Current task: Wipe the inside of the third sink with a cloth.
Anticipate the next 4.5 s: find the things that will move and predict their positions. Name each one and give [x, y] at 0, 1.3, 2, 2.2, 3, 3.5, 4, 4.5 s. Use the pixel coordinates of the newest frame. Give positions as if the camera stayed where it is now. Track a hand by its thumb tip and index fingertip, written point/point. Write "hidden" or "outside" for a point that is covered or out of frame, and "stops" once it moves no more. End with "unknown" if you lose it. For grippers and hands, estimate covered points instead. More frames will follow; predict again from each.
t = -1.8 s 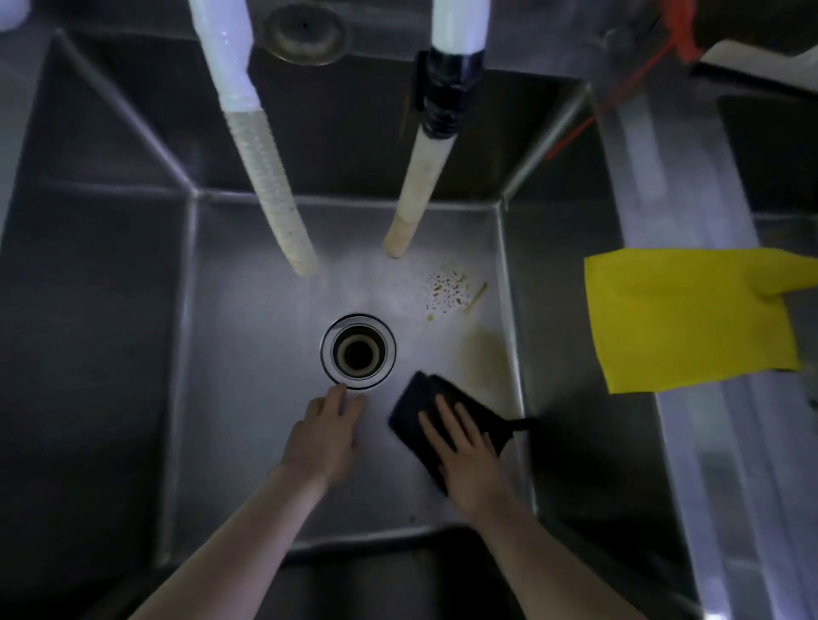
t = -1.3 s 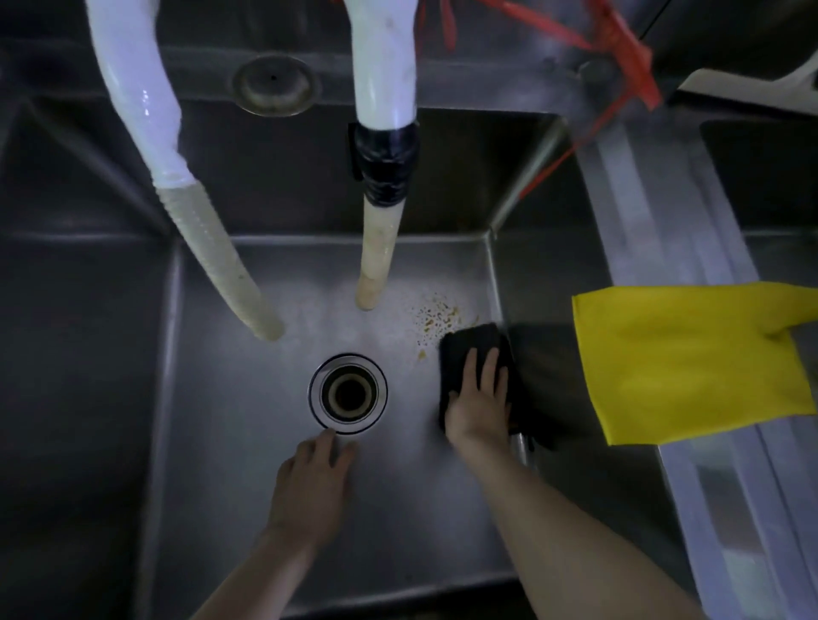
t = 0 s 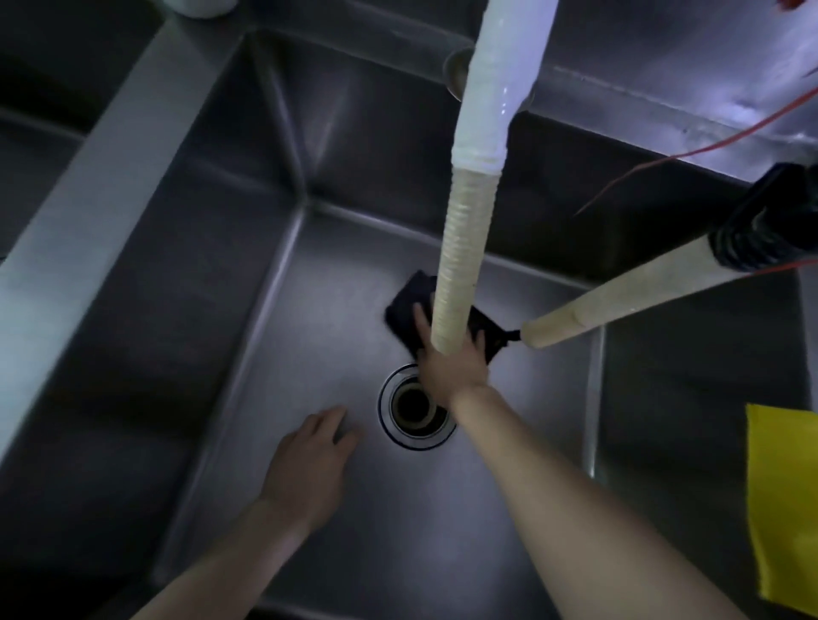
black cloth: [441, 322] [375, 524] [486, 595] [433, 584] [509, 596] [434, 568] [424, 566] [497, 589]
left hand: [337, 464]/[363, 416] [315, 510]/[354, 462] [369, 559]/[407, 521] [357, 549]/[386, 510] [420, 612]/[459, 577] [362, 565]/[381, 518] [380, 537]/[407, 493] [490, 512]/[518, 491]
right hand: [424, 349]/[421, 300] [398, 573]/[345, 534] outside outside/[404, 607] outside/[485, 595] outside/[399, 566] [440, 588]/[445, 516] [502, 592]/[477, 555]

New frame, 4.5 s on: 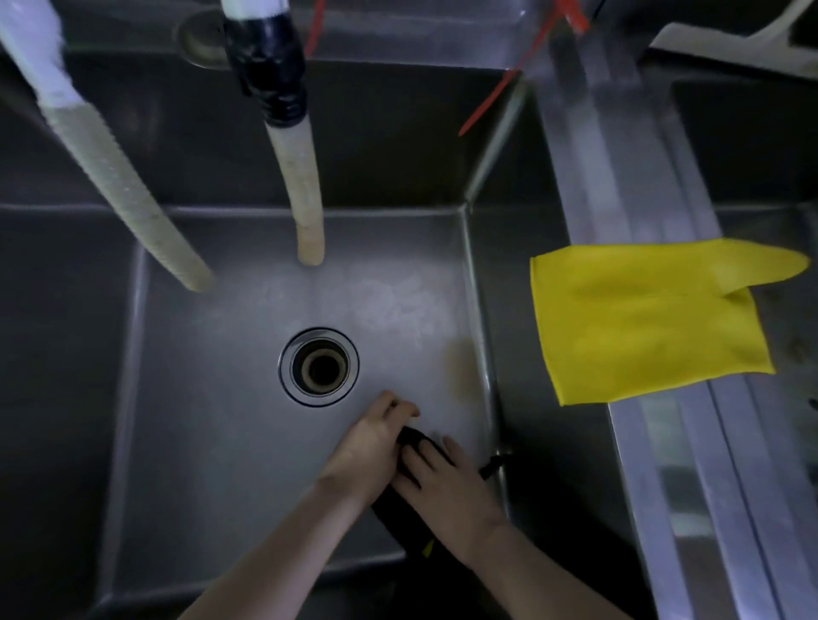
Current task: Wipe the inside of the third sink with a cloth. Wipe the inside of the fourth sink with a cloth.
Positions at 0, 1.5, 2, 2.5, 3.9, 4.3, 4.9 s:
black cloth: [415, 492] [382, 426] [358, 464] outside outside outside [797, 477]
left hand: [395, 432]/[417, 406] [360, 387]/[377, 356] [322, 470]/[335, 450] outside outside outside [787, 464]/[773, 444]
right hand: [418, 493]/[398, 473] [404, 410]/[401, 385] [410, 479]/[397, 445] outside outside outside [808, 490]/[747, 441]

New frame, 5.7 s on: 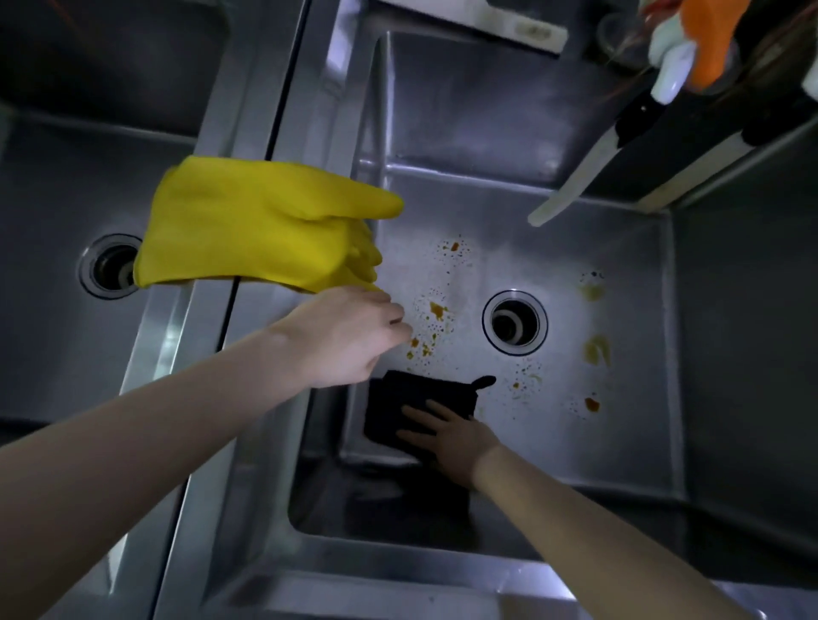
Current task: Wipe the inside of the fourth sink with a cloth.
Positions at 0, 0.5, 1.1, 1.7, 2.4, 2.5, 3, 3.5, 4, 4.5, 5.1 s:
black cloth: [417, 412] [436, 333] [420, 294] [448, 267] [445, 298] [446, 333] [536, 410] [528, 382] [587, 431] [610, 352] [649, 340]
left hand: [368, 345]/[385, 344] [382, 327]/[397, 328] [398, 237]/[395, 235] [396, 232]/[401, 234] [412, 314]/[429, 286] [409, 329]/[426, 302] [426, 385]/[454, 358] [441, 377]/[465, 343] [487, 400]/[511, 370] [485, 348]/[500, 320] [483, 350]/[495, 326]
right hand: [439, 455]/[399, 426] [426, 383]/[403, 346] [401, 331]/[390, 297] [440, 313]/[424, 272] [440, 345]/[416, 308] [438, 375]/[409, 347] [551, 453]/[521, 404] [514, 414]/[498, 369] [574, 447]/[555, 410] [594, 369]/[594, 328] [622, 354]/[646, 315]

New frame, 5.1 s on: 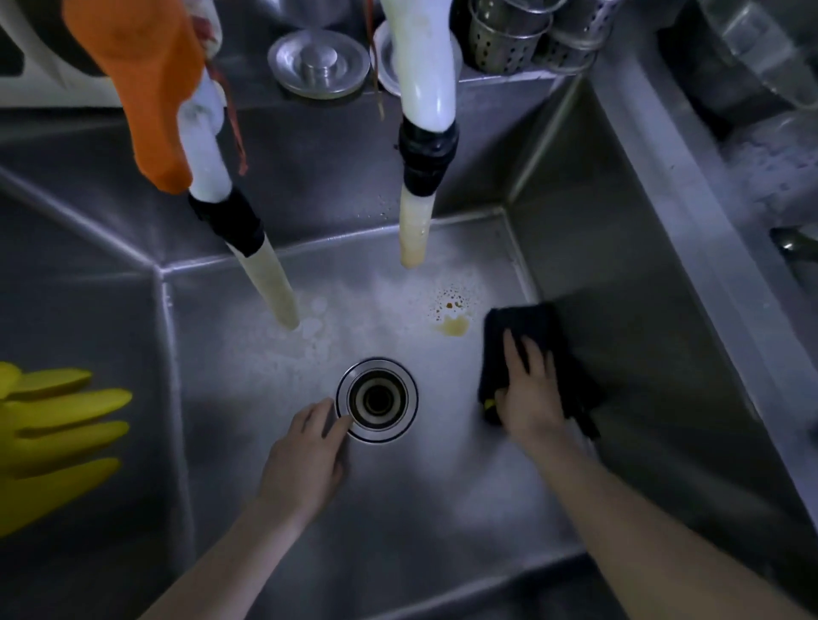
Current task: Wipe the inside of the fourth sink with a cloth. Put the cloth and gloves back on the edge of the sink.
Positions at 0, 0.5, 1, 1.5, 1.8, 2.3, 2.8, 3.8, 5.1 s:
black cloth: [527, 362] [429, 373] [405, 282] [329, 475] [338, 348] [347, 518] [383, 516] outside hidden
left hand: [339, 458]/[350, 415] [323, 452]/[336, 407] [262, 468]/[269, 410] [237, 505]/[244, 435] [245, 494]/[243, 427] [245, 526]/[258, 458] [317, 532]/[333, 479] unknown
right hand: [505, 387]/[514, 333] [426, 412]/[407, 362] [384, 319]/[371, 270] [327, 558]/[288, 521] [319, 389]/[297, 341] [348, 580]/[295, 557] [374, 538]/[369, 475] unknown

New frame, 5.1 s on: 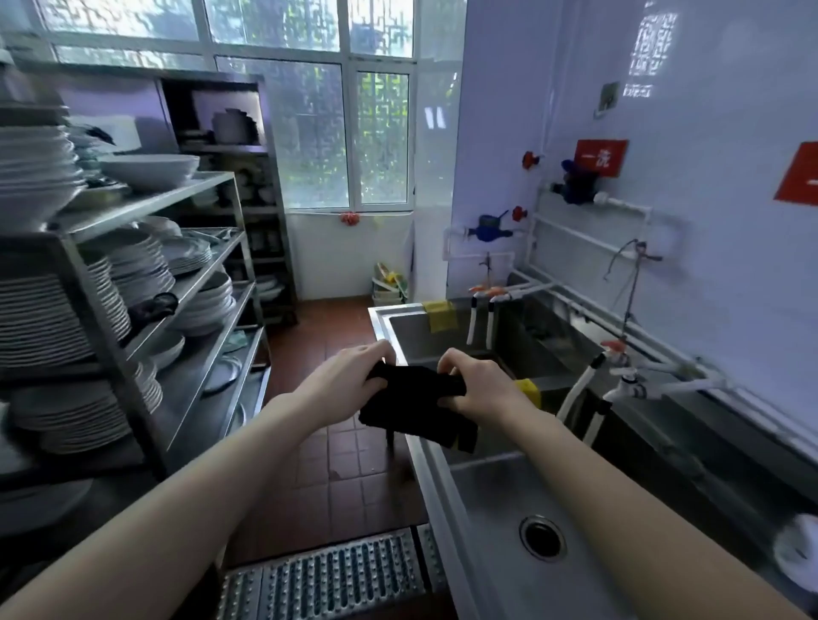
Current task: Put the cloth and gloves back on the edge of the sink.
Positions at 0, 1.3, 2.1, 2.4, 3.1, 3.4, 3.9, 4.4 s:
black cloth: [415, 404] [399, 312] [403, 329] [405, 331] [407, 331] [401, 323] stops
yellow rubber glove: [527, 391] [527, 391] [527, 391] [527, 391] [527, 391] [527, 391] [514, 395] [509, 396]
left hand: [379, 383]/[387, 368] [383, 280]/[389, 276] [398, 293]/[405, 293] [394, 300]/[404, 297] [408, 303]/[415, 304] [431, 330]/[441, 332] [498, 376]/[508, 377] [513, 378]/[523, 376]
right hand: [438, 400]/[440, 376] [405, 295]/[404, 290] [407, 307]/[410, 306] [400, 312]/[411, 305] [413, 318]/[421, 318] [442, 346]/[447, 348] [515, 384]/[533, 385] [518, 395]/[537, 393]

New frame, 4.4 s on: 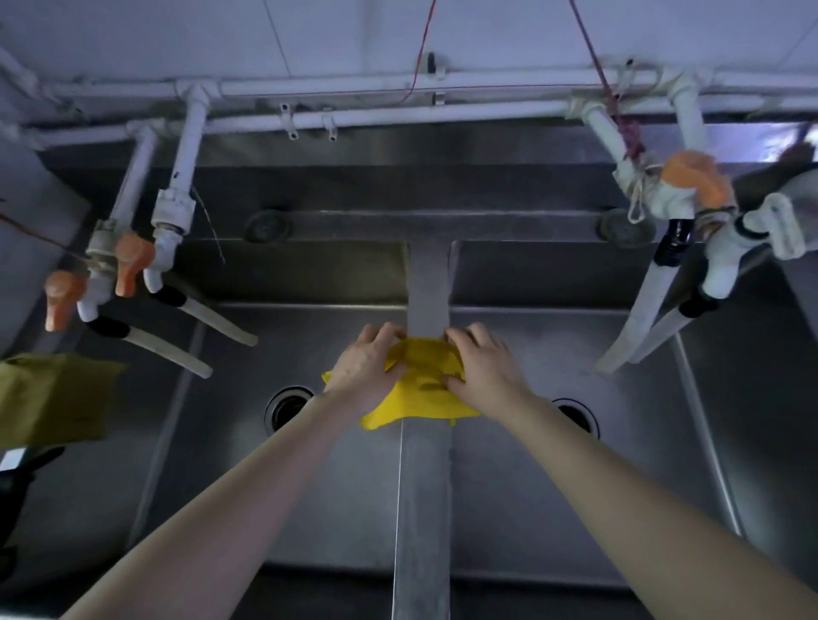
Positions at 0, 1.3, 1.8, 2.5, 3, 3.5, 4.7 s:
yellow rubber glove: [419, 384] [0, 470] [15, 445] stops
left hand: [400, 361]/[402, 337] outside outside [78, 507]/[104, 497] outside outside outside
right hand: [443, 375]/[447, 334] outside outside [168, 543]/[184, 536] outside outside outside

